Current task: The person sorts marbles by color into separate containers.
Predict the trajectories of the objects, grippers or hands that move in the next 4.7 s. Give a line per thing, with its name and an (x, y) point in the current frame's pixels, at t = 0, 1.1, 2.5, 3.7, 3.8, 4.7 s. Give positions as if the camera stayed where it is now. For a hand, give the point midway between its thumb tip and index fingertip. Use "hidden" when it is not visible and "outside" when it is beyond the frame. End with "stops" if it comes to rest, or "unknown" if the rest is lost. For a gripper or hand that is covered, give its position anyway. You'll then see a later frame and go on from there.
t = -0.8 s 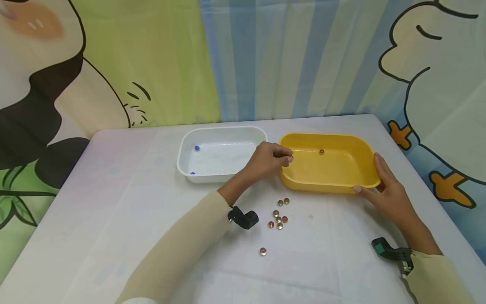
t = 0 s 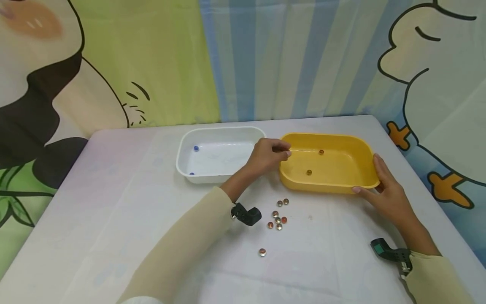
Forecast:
left hand: (288, 151) (290, 176) (268, 233) (265, 254) (264, 251) (257, 204)

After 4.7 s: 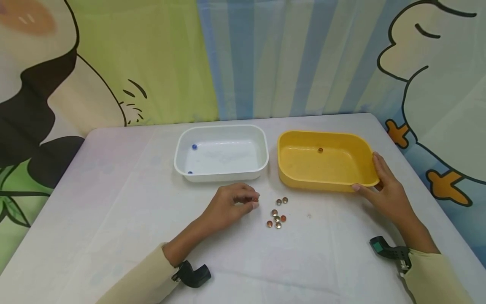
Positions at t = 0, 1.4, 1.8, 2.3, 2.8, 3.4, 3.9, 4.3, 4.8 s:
left hand: (255, 203) (280, 170) (286, 162) (286, 153) (285, 152) (286, 161) (280, 185) (270, 201) (266, 221)

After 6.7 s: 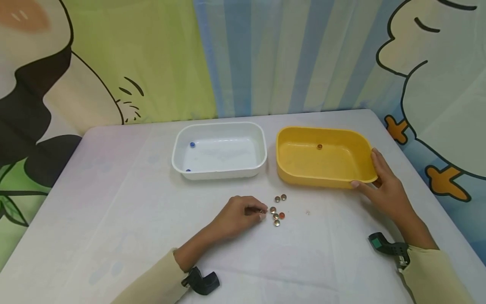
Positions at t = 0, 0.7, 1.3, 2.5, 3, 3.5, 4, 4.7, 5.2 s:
amber marble: (263, 212) hidden hidden hidden hidden (306, 147) stops
left hand: (264, 215) (279, 212) (295, 194) (287, 153) (287, 149) (287, 145) (284, 149) (282, 178) (272, 194)

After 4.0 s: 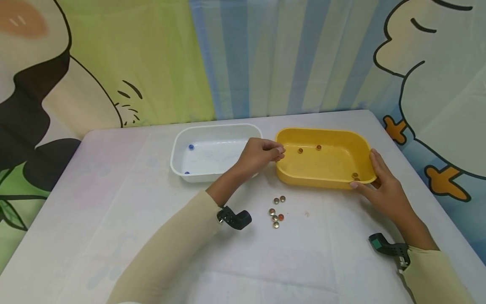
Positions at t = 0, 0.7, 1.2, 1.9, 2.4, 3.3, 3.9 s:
left hand: (282, 150) (280, 179) (270, 196) (272, 209) (274, 212) (274, 209) (275, 196)

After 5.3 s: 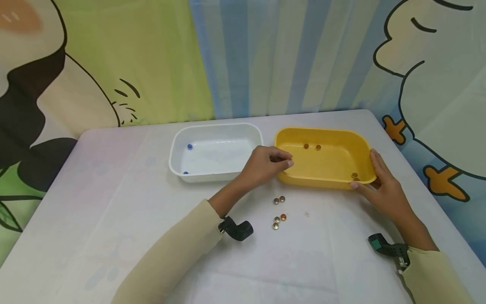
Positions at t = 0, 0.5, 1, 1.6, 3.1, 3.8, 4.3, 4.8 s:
left hand: (290, 162) (286, 153) (286, 148) (285, 147) (278, 186) (274, 198) stops

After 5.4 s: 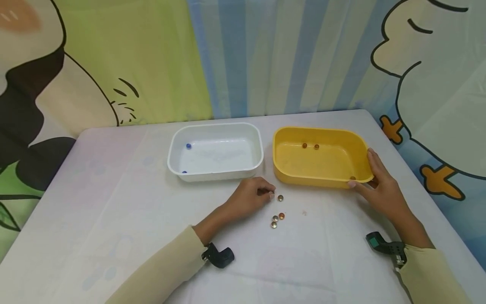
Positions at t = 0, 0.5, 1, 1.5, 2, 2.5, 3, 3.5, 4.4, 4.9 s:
amber marble: (271, 193) (271, 188) hidden hidden hidden hidden hidden (286, 172) hidden hidden
left hand: (272, 194) (272, 190) (274, 184) (274, 174) (280, 167) (282, 160) (281, 155) (280, 154) (279, 173) (280, 192)

